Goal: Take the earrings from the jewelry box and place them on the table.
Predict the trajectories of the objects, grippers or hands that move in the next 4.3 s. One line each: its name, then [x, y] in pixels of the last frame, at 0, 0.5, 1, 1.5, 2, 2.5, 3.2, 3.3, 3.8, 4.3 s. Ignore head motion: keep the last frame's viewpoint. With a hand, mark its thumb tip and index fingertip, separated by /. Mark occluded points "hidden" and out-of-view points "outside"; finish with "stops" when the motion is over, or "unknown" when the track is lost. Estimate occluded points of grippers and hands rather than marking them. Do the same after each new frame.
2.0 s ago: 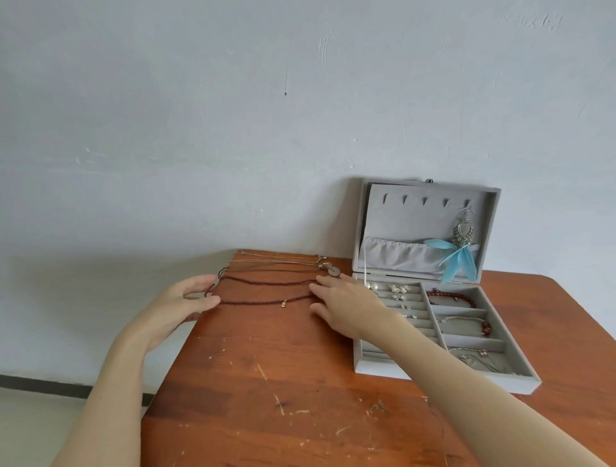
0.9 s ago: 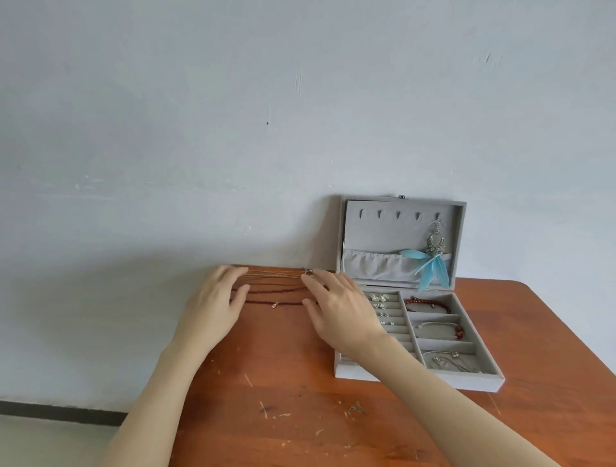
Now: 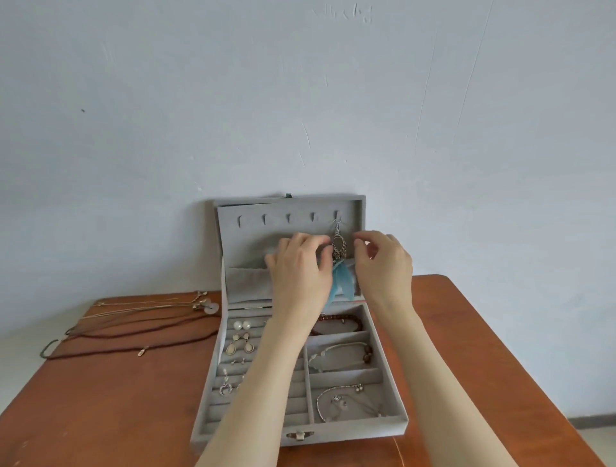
blue feather earring: [340, 267] [333, 261] [325, 254] [308, 248] [295, 242] [256, 359] outside outside outside outside
blue feather earring: [340, 262] [338, 255] [337, 249] [333, 255] [336, 248] [334, 367] [286, 450] [268, 461] outside outside
left hand: [326, 243]/[327, 236] [334, 223]/[340, 228] [322, 203]/[330, 201] [305, 207]/[314, 207] [287, 205]/[294, 205] [255, 311]/[276, 291] [187, 336]/[200, 349] [177, 337]/[185, 346] [82, 381]/[70, 418] outside
right hand: [362, 238]/[353, 234] [356, 236]/[344, 235] [344, 231]/[339, 235] [342, 214]/[335, 224] [334, 219]/[333, 217] [332, 314]/[326, 287] [283, 356]/[279, 362] [269, 356]/[268, 364] [193, 396]/[194, 409] outside

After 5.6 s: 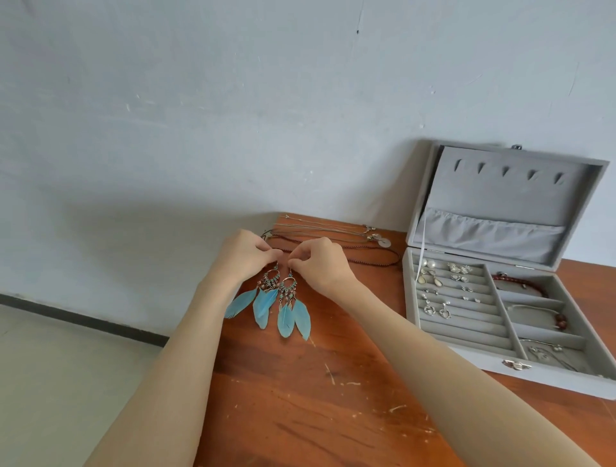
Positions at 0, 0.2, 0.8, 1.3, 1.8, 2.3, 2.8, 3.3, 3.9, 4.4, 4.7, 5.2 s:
large pearl stud earring: [424, 264] [424, 264] hidden hidden [430, 263] [328, 269] [318, 276] stops
large pearl stud earring: [432, 265] [432, 265] hidden hidden [438, 265] [356, 278] [330, 278] stops
left hand: [283, 250]/[279, 261] [284, 244]/[274, 253] [408, 262]/[411, 247] [428, 255]/[425, 246] [432, 259]/[426, 255] [330, 265]/[333, 265] [322, 267]/[321, 267] [322, 265]/[320, 262] [320, 258]/[320, 249] [428, 276]/[434, 265] [461, 258]/[457, 250] [456, 259]/[452, 253]
right hand: [290, 259]/[286, 262] [299, 252]/[293, 253] [430, 260]/[420, 255] [440, 254]/[430, 247] [441, 259]/[440, 256] [359, 272]/[353, 271] [333, 273]/[327, 271] [331, 270]/[330, 268] [338, 262]/[339, 255] [478, 255]/[466, 246] [491, 258]/[478, 254] [469, 264]/[462, 261]

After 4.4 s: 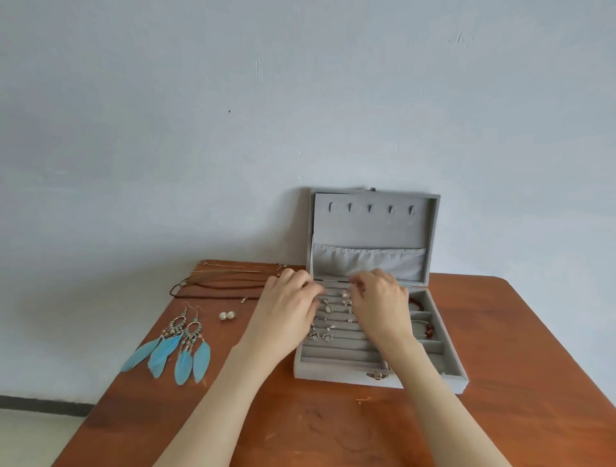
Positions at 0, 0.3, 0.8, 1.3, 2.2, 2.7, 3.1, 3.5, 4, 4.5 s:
small gold ornate earring: [344, 295] [345, 295] [347, 296] [345, 286] [256, 313] [262, 313] [256, 311] stops
small gold ornate earring: [352, 295] [352, 296] [352, 296] [350, 287] [269, 313] [268, 314] [272, 311] hidden hidden hidden
left hand: [316, 305]/[321, 294] [346, 285]/[348, 277] [346, 286]/[345, 280] [346, 276]/[350, 282] [251, 299]/[258, 292] [256, 297]/[264, 291] [253, 295]/[260, 288] [290, 296]/[298, 288] [319, 290]/[320, 281] [319, 295]/[321, 293]
right hand: [356, 281]/[350, 274] [372, 281]/[365, 279] [357, 288]/[354, 287] [353, 283]/[352, 285] [278, 301]/[266, 307] [274, 300]/[268, 303] [281, 299]/[268, 303] [335, 288]/[327, 290] [331, 295]/[316, 286] [326, 294]/[325, 297]

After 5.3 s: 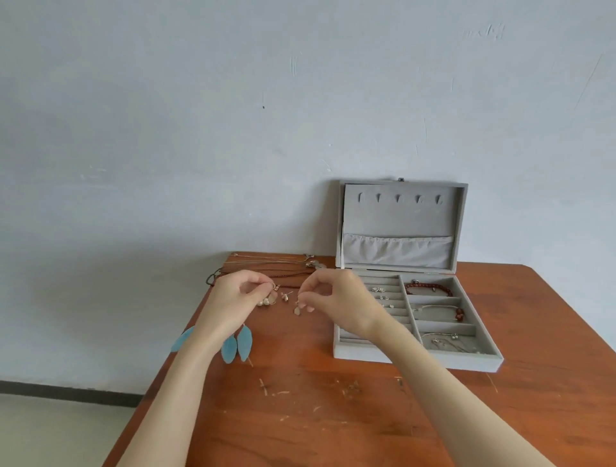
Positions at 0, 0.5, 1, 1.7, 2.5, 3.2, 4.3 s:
cream teardrop earring: [272, 296] [255, 323] [257, 318] stops
cream teardrop earring: [298, 308] [266, 335] [266, 321] stops
silver crystal stud earring: [375, 290] [375, 290] [375, 290] [375, 290] [377, 289] [376, 292] [296, 314]
silver crystal stud earring: [382, 290] [382, 290] [382, 290] [382, 290] [382, 290] [380, 293] [301, 315]
left hand: [271, 282]/[278, 284] [259, 303]/[260, 307] [257, 295]/[259, 301] [279, 290]/[280, 283] [377, 285]/[378, 277] [376, 283]/[375, 287] [295, 299]/[298, 303]
right hand: [301, 297]/[301, 300] [271, 320]/[267, 325] [263, 306]/[261, 307] [297, 289]/[295, 289] [388, 284]/[378, 280] [380, 281]/[379, 286] [296, 306]/[295, 307]

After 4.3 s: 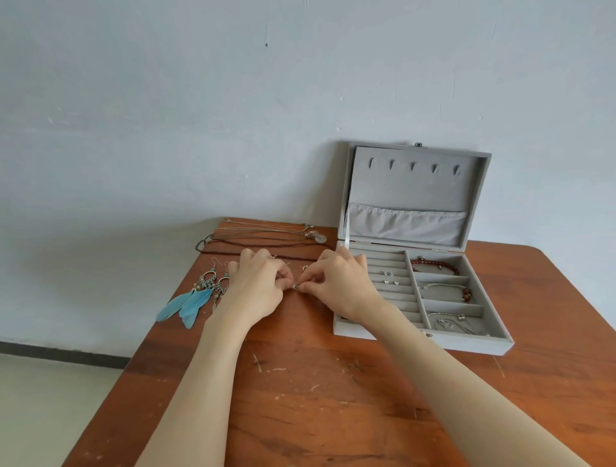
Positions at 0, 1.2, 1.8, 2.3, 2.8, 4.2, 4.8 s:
tiny pale stud earring: [386, 282] [386, 282] [386, 282] [387, 274] [384, 277] [256, 306] [255, 305]
tiny pale stud earring: hidden hidden hidden [391, 275] [390, 277] [266, 307] [267, 306]
left hand: [293, 271]/[296, 275] [344, 286]/[349, 276] [352, 276]/[356, 276] [388, 269]/[389, 266] [387, 268]/[384, 266] [261, 303]/[262, 301] [295, 272]/[298, 265]
right hand: [294, 278]/[292, 280] [384, 275]/[375, 269] [399, 266]/[386, 265] [394, 266]/[391, 265] [391, 268]/[388, 267] [270, 297]/[265, 293] [329, 275]/[323, 266]

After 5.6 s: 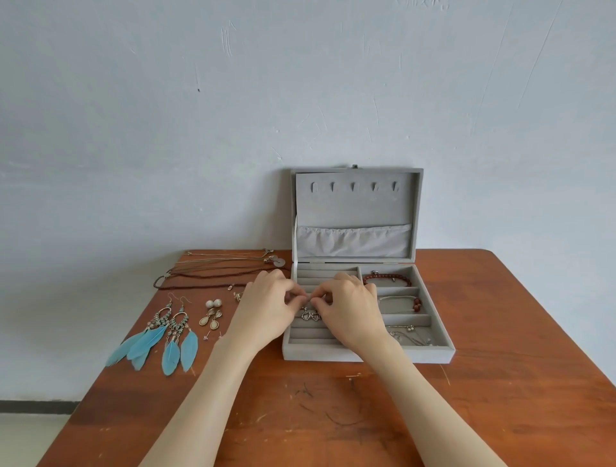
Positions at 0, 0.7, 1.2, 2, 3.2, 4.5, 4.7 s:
tiny metal stud earring: [305, 297] [307, 299] [280, 290] [245, 334] stops
tiny metal stud earring: [311, 298] [315, 300] [316, 300] [256, 336] stops
left hand: [309, 290]/[309, 291] [310, 293]/[313, 294] [281, 285]/[285, 292] [248, 321]/[250, 325] [336, 294]/[348, 289] [339, 289]/[338, 287] [338, 288]/[337, 287]
right hand: [313, 291]/[309, 290] [323, 289]/[318, 293] [320, 294]/[319, 299] [259, 352]/[262, 345] [355, 293]/[345, 292] stops

